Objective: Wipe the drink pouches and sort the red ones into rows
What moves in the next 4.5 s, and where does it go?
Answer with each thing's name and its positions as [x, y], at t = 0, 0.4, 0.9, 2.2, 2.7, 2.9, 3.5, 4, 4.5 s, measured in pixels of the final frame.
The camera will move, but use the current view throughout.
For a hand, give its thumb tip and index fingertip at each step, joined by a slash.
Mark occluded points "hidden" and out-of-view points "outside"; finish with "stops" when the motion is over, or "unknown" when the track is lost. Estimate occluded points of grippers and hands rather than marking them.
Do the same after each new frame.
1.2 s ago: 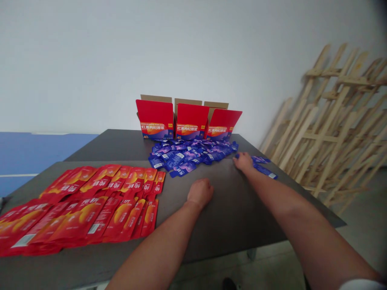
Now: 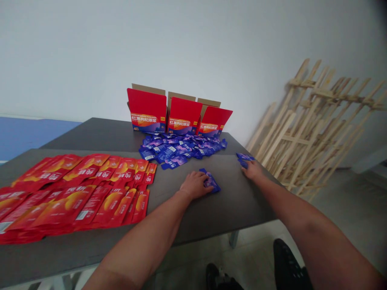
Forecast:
purple drink pouch: [210, 182] [210, 182] [213, 187] [213, 193] stops
purple drink pouch: [243, 163] [239, 165] [224, 186] [225, 194] stops
purple drink pouch: [246, 156] [246, 156] [246, 156] [243, 157] [240, 159] [238, 160] [238, 191] [237, 193] [239, 197]
left hand: [214, 189]/[210, 178] [215, 193]/[210, 179] [217, 200]/[215, 187] [211, 179]/[206, 181] [210, 178]/[206, 182] [210, 178]/[206, 181] [209, 178]/[206, 181] [216, 190]/[216, 183] [217, 194]/[214, 184]
right hand: [242, 168]/[246, 162] [241, 169]/[243, 168] [228, 186]/[226, 180] [235, 159]/[247, 156] unknown

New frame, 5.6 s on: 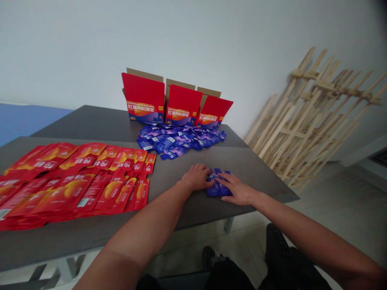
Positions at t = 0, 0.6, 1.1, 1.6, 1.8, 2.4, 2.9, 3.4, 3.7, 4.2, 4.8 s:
purple drink pouch: hidden hidden hidden [200, 142] [201, 141] [208, 158] [202, 158] [200, 159] [201, 158] [203, 162] [203, 162]
purple drink pouch: hidden hidden hidden hidden hidden hidden hidden [196, 146] [199, 145] [209, 145] [209, 155]
left hand: [214, 182]/[211, 175] [211, 178]/[207, 172] [210, 176]/[206, 171] [199, 169]/[205, 166] [199, 169]/[204, 168] [198, 167]/[200, 165] [205, 171]/[208, 168] [207, 172]/[209, 170] [207, 172]/[209, 170] [205, 164]/[198, 151] [198, 161]/[202, 153]

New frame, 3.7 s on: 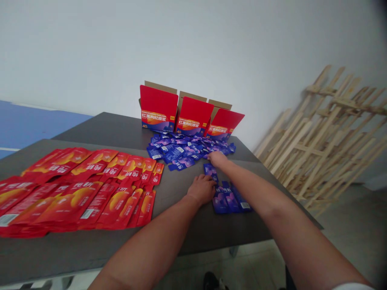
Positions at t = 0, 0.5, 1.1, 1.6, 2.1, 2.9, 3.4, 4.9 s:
purple drink pouch: [208, 157] [221, 159] [222, 170] [220, 165] [230, 168] [221, 174] [223, 179] [223, 179]
purple drink pouch: hidden hidden hidden hidden hidden [222, 158] [221, 158] [212, 167]
left hand: [216, 188]/[218, 185] [215, 178]/[208, 164] [208, 174]/[212, 166] [211, 177]/[215, 169] [210, 180]/[215, 179] [211, 181]/[215, 182] [212, 181]/[214, 182] [217, 179]/[211, 162]
right hand: [209, 159]/[208, 159] [226, 153]/[226, 155] [218, 162]/[221, 160] [222, 162]/[225, 159] [228, 161]/[228, 157] [221, 168]/[220, 162] [224, 161]/[224, 156] [212, 171]/[208, 160]

